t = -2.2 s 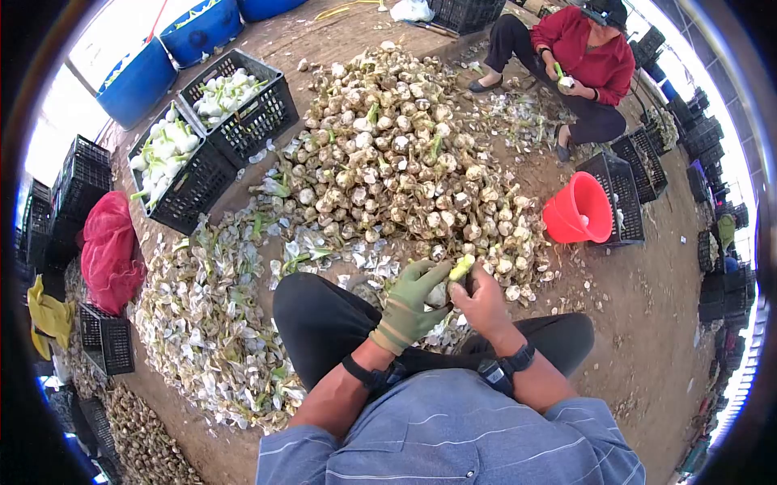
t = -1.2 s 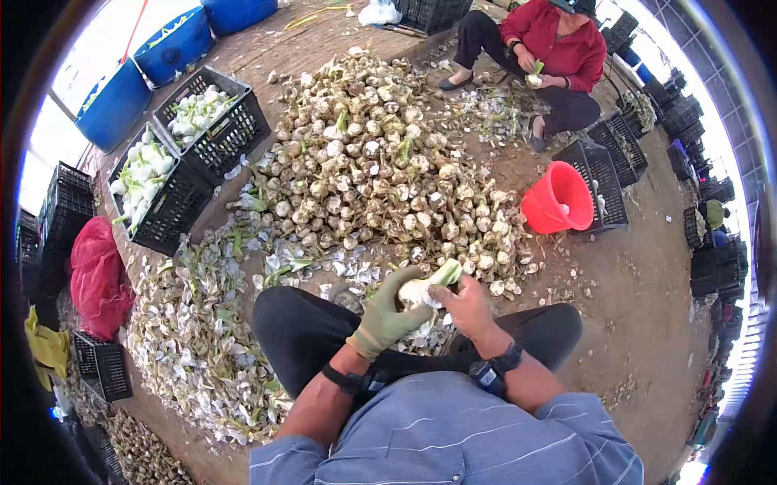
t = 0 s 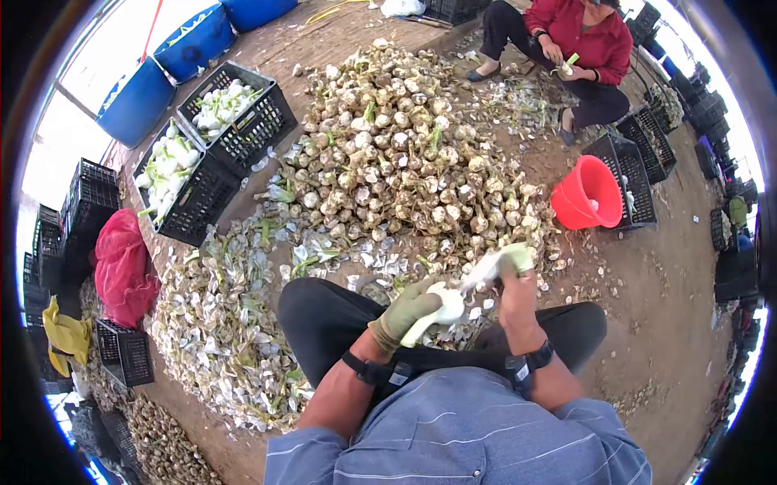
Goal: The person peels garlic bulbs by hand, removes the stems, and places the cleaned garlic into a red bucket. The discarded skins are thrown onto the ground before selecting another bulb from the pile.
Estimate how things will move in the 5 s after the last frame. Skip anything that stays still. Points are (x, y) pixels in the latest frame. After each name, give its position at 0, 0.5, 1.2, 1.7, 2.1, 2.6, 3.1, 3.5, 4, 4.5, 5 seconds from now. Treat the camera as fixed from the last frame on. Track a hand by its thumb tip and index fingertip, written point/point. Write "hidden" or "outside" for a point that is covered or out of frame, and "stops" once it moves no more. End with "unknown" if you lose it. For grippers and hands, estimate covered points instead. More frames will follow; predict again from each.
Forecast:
garlic bulb with stem: (446, 304) (438, 305) (442, 312) (443, 311) (446, 321) (452, 277) (430, 309) (412, 296) (410, 306) (395, 286) (410, 275)
left hand: (438, 297)/(453, 286) (436, 287)/(437, 290) (440, 288)/(443, 299) (440, 290)/(440, 298) (448, 299)/(453, 316) (411, 273)/(441, 272) (433, 289)/(446, 284) (400, 264)/(419, 273) (430, 302)/(417, 276) (374, 256)/(397, 266) (393, 263)/(399, 255)
right hand: (507, 256)/(499, 253) (455, 303)/(457, 288) (460, 305)/(461, 298) (457, 307)/(462, 304) (458, 307)/(462, 305) (461, 303)/(458, 298) (500, 299)/(482, 294) (456, 353)/(459, 338) (431, 313)/(431, 298) (449, 324)/(452, 313) (402, 294)/(405, 255)

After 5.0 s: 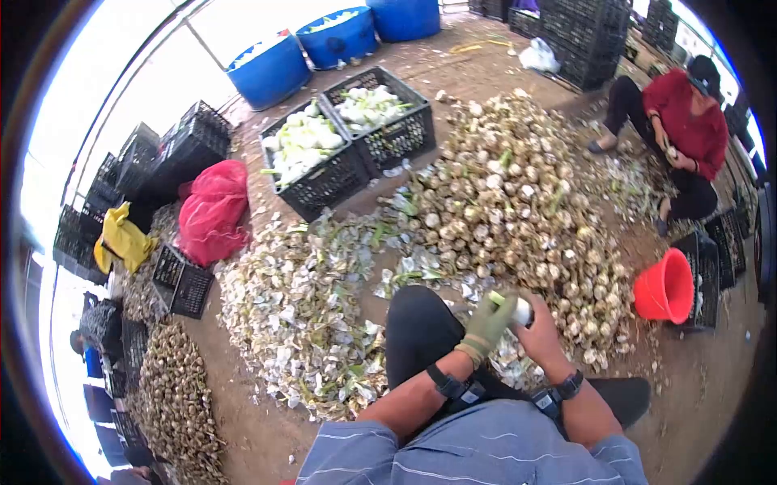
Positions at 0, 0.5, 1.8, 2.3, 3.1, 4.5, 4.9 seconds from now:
garlic bulb with stem: (520, 312) (314, 196) hidden hidden hidden hidden hidden
garlic bulb with stem: hidden hidden (582, 323) (568, 310) (548, 328) (537, 338) (540, 335)
left hand: (509, 297)/(514, 292) (295, 193)/(305, 190) (561, 258)/(557, 249) (574, 323)/(570, 289) (550, 341)/(554, 307) (537, 322)/(544, 332) (540, 320)/(546, 329)
right hand: (510, 325)/(522, 293) (505, 345)/(511, 338) (583, 312)/(588, 312) (581, 309)/(578, 306) (563, 327)/(560, 321) (562, 339)/(564, 328) (556, 337)/(553, 330)

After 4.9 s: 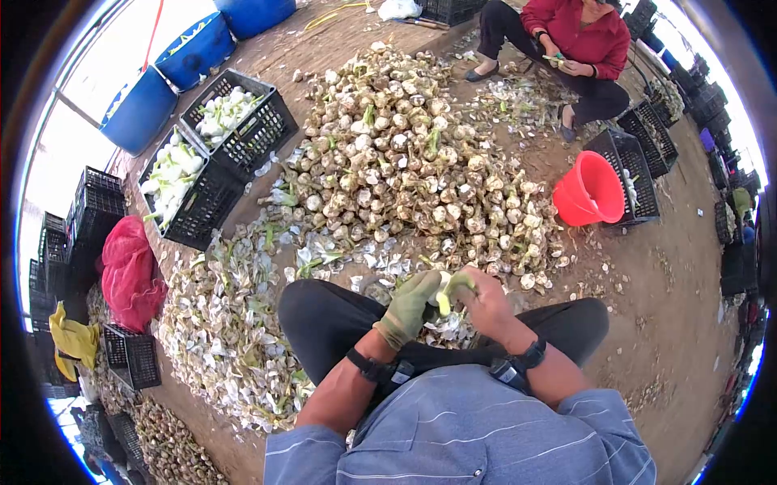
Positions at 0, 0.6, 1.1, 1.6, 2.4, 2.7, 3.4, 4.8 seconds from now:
garlic bulb with stem: (438, 291) (429, 288) (437, 311) (446, 266) (406, 275) (406, 275) (397, 262) hidden
left hand: (434, 274)/(447, 281) (416, 263)/(440, 267) (438, 288)/(437, 295) (409, 273)/(429, 253) (394, 255)/(417, 264) (384, 249)/(413, 263) (372, 247)/(387, 244) (329, 147)/(354, 143)
right hand: (454, 290)/(450, 283) (471, 292)/(471, 276) (448, 308)/(452, 302) (467, 269)/(462, 272) (508, 285)/(494, 292) (439, 284)/(446, 277) (411, 288)/(410, 254) (490, 273)/(492, 269)

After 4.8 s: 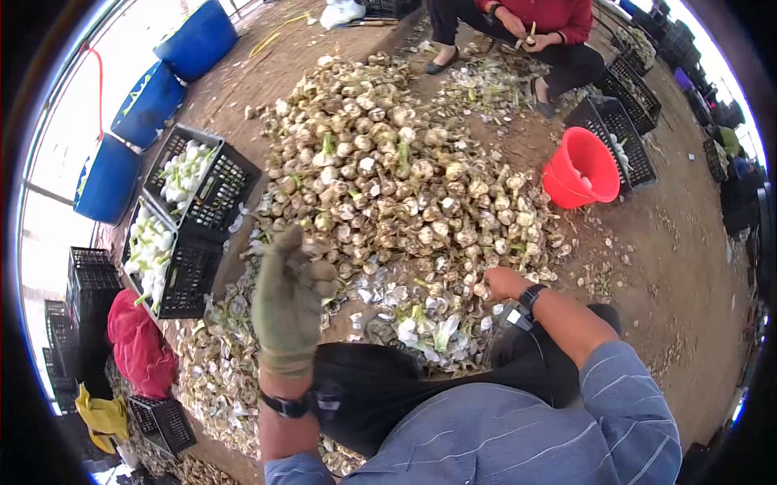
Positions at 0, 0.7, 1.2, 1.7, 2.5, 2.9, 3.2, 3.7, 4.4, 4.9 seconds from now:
garlic bulb with stem: hidden (484, 233) (469, 279) (455, 350) (442, 348) (432, 360) (437, 353) (404, 359) (424, 362) (423, 339)
left hand: (270, 249)/(300, 228) (409, 231)/(405, 222) (491, 297)/(472, 258) (468, 365)/(453, 329) (452, 364)/(451, 326) (416, 346)/(442, 335) (427, 349)/(447, 332) (383, 352)/(416, 336) (420, 345)/(424, 352) (410, 341)/(417, 320)
right hand: (490, 288)/(492, 283) (483, 223)/(488, 213) (491, 268)/(486, 257) (473, 341)/(469, 319) (458, 346)/(458, 326) (458, 366)/(458, 350) (458, 359)/(454, 345) (482, 309)/(476, 296) (437, 362)/(440, 356) (437, 353)/(437, 347)

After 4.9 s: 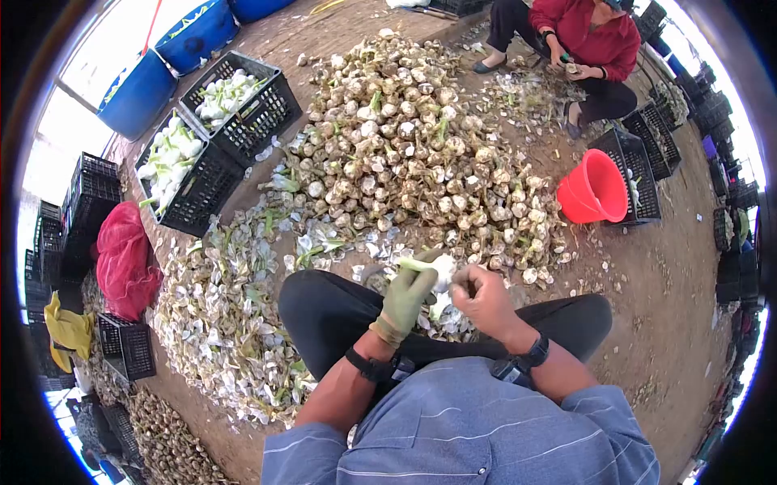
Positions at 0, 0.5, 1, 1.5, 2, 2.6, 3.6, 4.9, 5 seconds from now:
garlic bulb with stem: (442, 272) (432, 273) (232, 210) hidden hidden hidden hidden hidden hidden
purple-streaked garlic bulb: hidden hidden hidden hidden hidden (502, 240) (480, 223) (466, 279) (463, 275)
left hand: (431, 268)/(439, 255) (420, 265)/(438, 249) (223, 211)/(224, 199) (145, 208)/(159, 202) (284, 151)/(294, 145) (454, 197)/(447, 184) (494, 235)/(485, 199) (471, 294)/(473, 258) (471, 291)/(472, 254)
right hand: (454, 287)/(453, 283) (473, 284)/(482, 266) (431, 262)/(428, 255) (444, 297)/(449, 294) (495, 280)/(497, 277) (500, 238)/(501, 231) (496, 212)/(492, 209) (490, 283)/(483, 266) (486, 276)/(482, 261)

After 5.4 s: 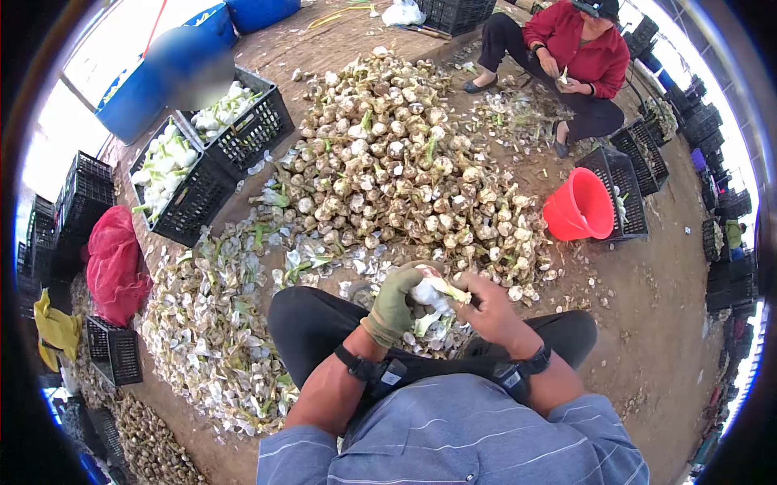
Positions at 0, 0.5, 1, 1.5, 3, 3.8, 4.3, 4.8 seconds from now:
purple-streaked garlic bulb: (426, 287) (426, 292) (434, 293) (439, 298) (445, 288) (443, 291) (451, 275) (437, 284)
left hand: (420, 271)/(438, 265) (427, 282)/(445, 275) (430, 276)/(451, 278) (438, 277)/(459, 285) (457, 290)/(464, 274) (452, 292)/(456, 284) (431, 268)/(441, 257) (430, 275)/(445, 262)
right hand: (452, 303)/(451, 289) (503, 268)/(503, 262) (456, 299)/(455, 286) (471, 306)/(460, 291) (471, 288)/(468, 280) (464, 294)/(465, 282) (471, 283)/(473, 281) (478, 274)/(470, 275)

